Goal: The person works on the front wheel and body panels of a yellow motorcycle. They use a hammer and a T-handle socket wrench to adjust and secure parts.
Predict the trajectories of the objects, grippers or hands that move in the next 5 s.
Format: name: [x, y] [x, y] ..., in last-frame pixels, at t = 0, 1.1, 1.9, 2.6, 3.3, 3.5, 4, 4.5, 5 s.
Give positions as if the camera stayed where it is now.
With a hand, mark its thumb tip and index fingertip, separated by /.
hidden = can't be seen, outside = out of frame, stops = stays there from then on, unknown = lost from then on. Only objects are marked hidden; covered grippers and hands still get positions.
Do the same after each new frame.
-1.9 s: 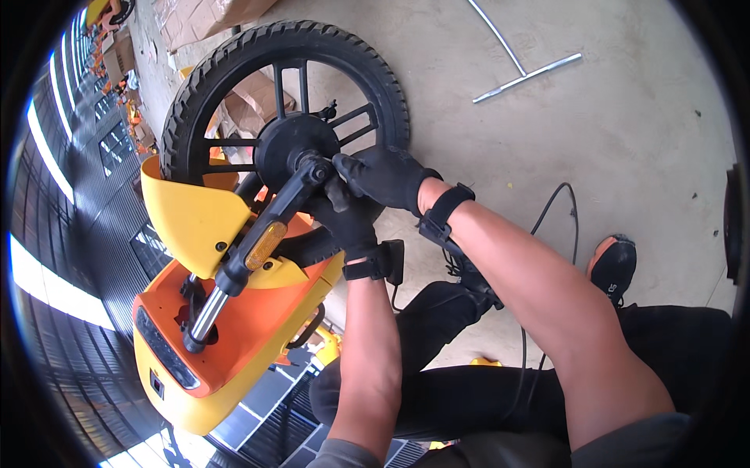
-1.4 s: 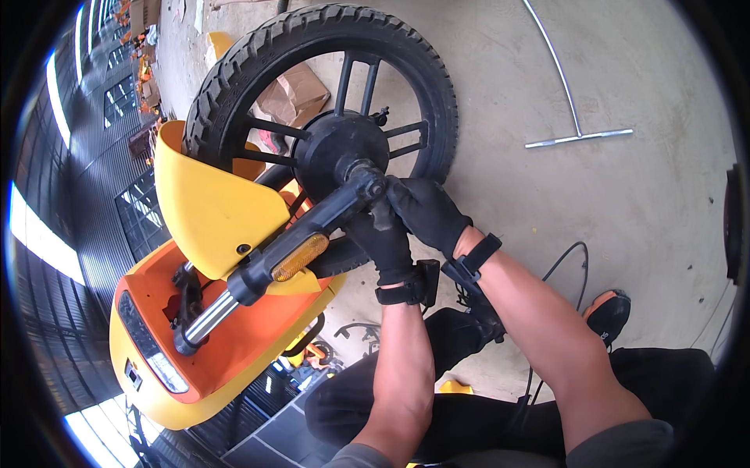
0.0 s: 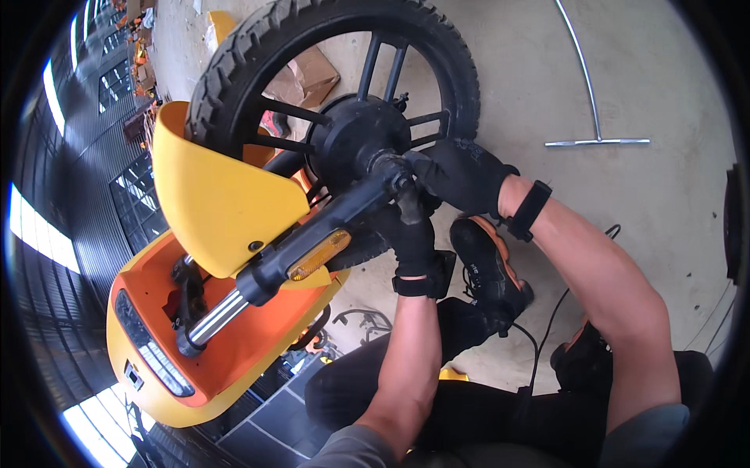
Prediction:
T-handle socket wrench: [588, 82] [588, 82] [588, 82] [588, 82] [588, 82] [588, 82] [588, 82] [577, 52] [587, 62]
yellow-handled screwdriver: hidden hidden hidden [481, 196] [490, 192] [492, 190] [489, 216] [573, 101] [596, 103]
left hand: [404, 184]/[388, 168] [409, 175]/[383, 162] [416, 182]/[398, 169] [398, 179]/[377, 166] [408, 154]/[360, 147] [413, 161]/[347, 160] [418, 168]/[376, 160] [415, 160]/[390, 156] [429, 173]/[407, 164]
right hand: [410, 163]/[418, 179] [423, 160]/[433, 179] [423, 171]/[423, 186] [440, 150]/[443, 177] [452, 144]/[455, 126] [451, 136]/[451, 150] [422, 166]/[428, 179] [573, 122]/[576, 97] [597, 126]/[610, 120]

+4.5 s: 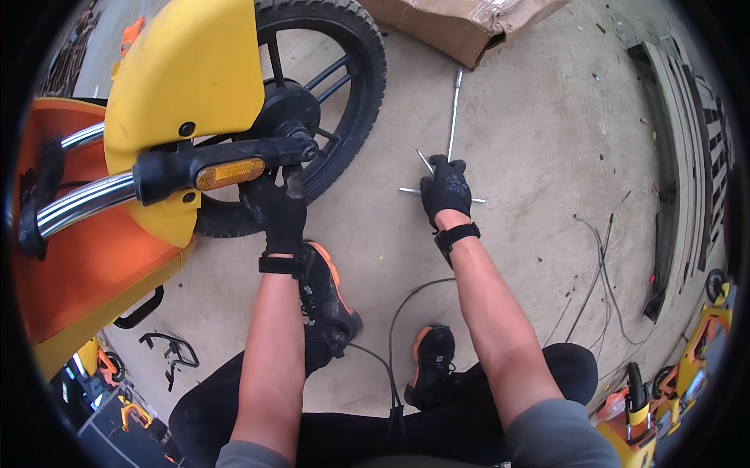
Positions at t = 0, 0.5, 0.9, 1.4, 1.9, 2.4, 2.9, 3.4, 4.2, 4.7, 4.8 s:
T-handle socket wrench: [452, 131] [454, 142] [452, 152] [479, 82] outside outside outside stops
yellow-handled screwdriver: [429, 167] [447, 175] [481, 210] [579, 139] hidden outside [192, 13] stops
flattened taped cardboard box: [463, 23] [463, 23] [463, 23] [463, 23] [463, 23] [463, 23] [463, 23] outside outside outside outside
left hand: [296, 163]/[272, 154] [303, 178]/[282, 168] [314, 213]/[266, 201] [163, 197]/[201, 195] [185, 205]/[225, 212] [213, 203]/[250, 204] [151, 269]/[190, 276] [182, 245]/[224, 249] [192, 238]/[210, 241] [161, 229]/[188, 229] [157, 220]/[187, 226]
right hand: [427, 179]/[436, 163] [445, 186]/[456, 186] [474, 222]/[469, 219] [581, 137]/[565, 131] unknown

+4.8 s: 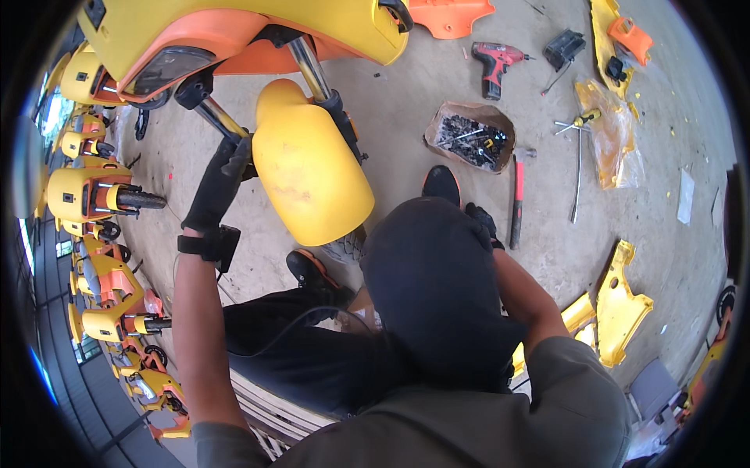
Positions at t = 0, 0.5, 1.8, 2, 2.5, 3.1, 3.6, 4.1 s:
red-handled claw hammer: [519, 193] hidden [533, 190] [509, 187] [434, 167] [424, 165] [426, 164] [431, 164]
left hand: [245, 143]/[257, 138] [252, 169]/[262, 160] [278, 192]/[290, 178] [282, 195]/[292, 181] [282, 200]/[291, 186] [288, 197]/[296, 185] [302, 190]/[305, 177] [328, 177]/[322, 166]
right hand: [465, 215]/[466, 208] [509, 150]/[529, 139] [526, 209]/[534, 208] [509, 212]/[505, 209] [448, 186]/[450, 191] [431, 182]/[434, 188] [446, 176]/[442, 182] [450, 159]/[450, 163]

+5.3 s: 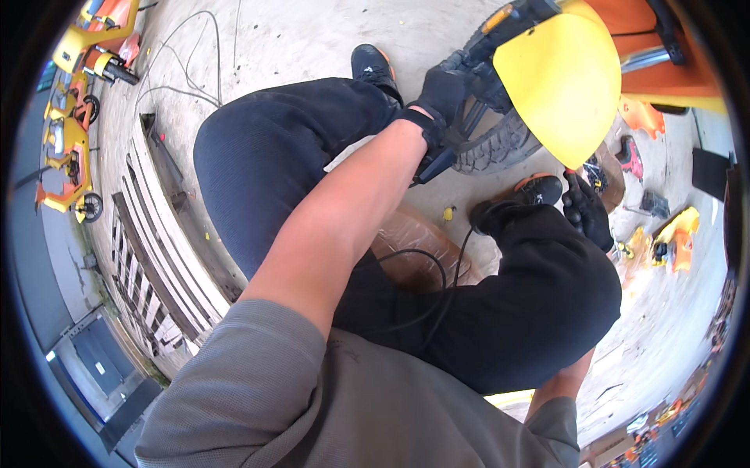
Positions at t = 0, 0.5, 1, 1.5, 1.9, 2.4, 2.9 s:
red-handled claw hammer: [572, 178] [565, 170] [567, 170] [570, 162] [564, 164] [564, 161] [549, 187]
left hand: [477, 77]/[478, 60] [444, 87]/[453, 75] [442, 62]/[449, 64] [443, 61]/[450, 65] [449, 63]/[455, 67] [449, 63]/[457, 67] [447, 83]/[454, 71]
right hand: [575, 188]/[566, 177] [561, 192]/[553, 186] [554, 172]/[547, 178] [557, 168]/[552, 173] [551, 171]/[545, 174] [551, 171]/[547, 179] [546, 201]/[541, 206]

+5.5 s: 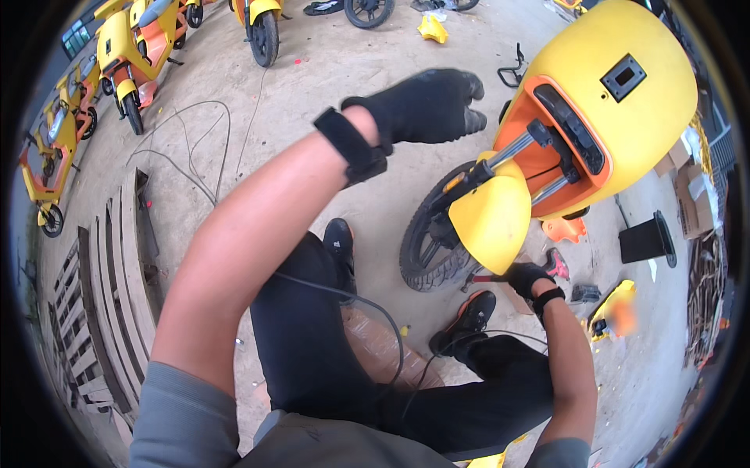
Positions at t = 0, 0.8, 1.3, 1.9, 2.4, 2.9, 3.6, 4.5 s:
left hand: [479, 127]/[474, 101] [440, 232]/[443, 215] [454, 205]/[463, 178] [425, 213]/[428, 201] [428, 219]/[421, 215] [418, 221]/[420, 215] stops
right hand: [508, 276]/[507, 275] [502, 254]/[499, 243] [483, 220]/[479, 209] [480, 217]/[477, 205] [517, 262]/[515, 251] [517, 265]/[517, 260] [513, 261]/[511, 254] [506, 252]/[506, 246]

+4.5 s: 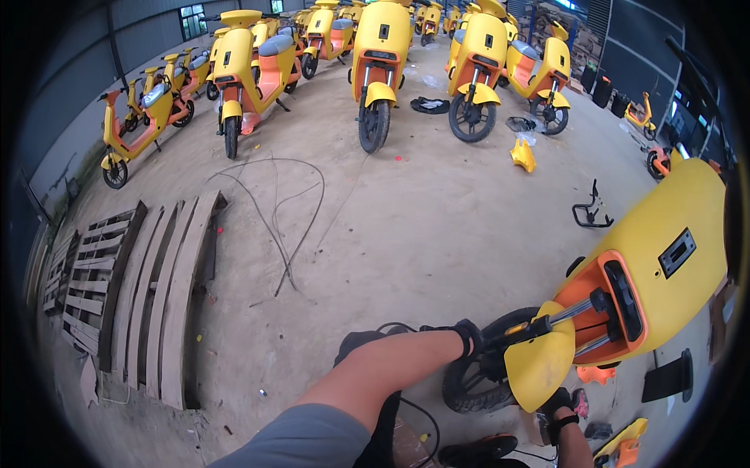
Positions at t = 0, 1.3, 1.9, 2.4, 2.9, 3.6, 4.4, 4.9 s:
red-handled claw hammer: hidden [511, 411] [509, 413] [508, 409] [508, 409] [506, 410] [569, 419] outside
left hand: [474, 351]/[473, 345] [460, 349]/[461, 341] [458, 352]/[460, 342] [460, 350]/[462, 341] [458, 350]/[460, 341] [460, 351]/[464, 338] [516, 341]/[539, 319] [552, 373]/[577, 350]
right hand: [537, 387]/[539, 381] [540, 389]/[540, 390] [526, 413]/[530, 401] [533, 405]/[533, 398] [535, 401]/[535, 395] [538, 405]/[537, 400] [599, 423]/[595, 426] outside

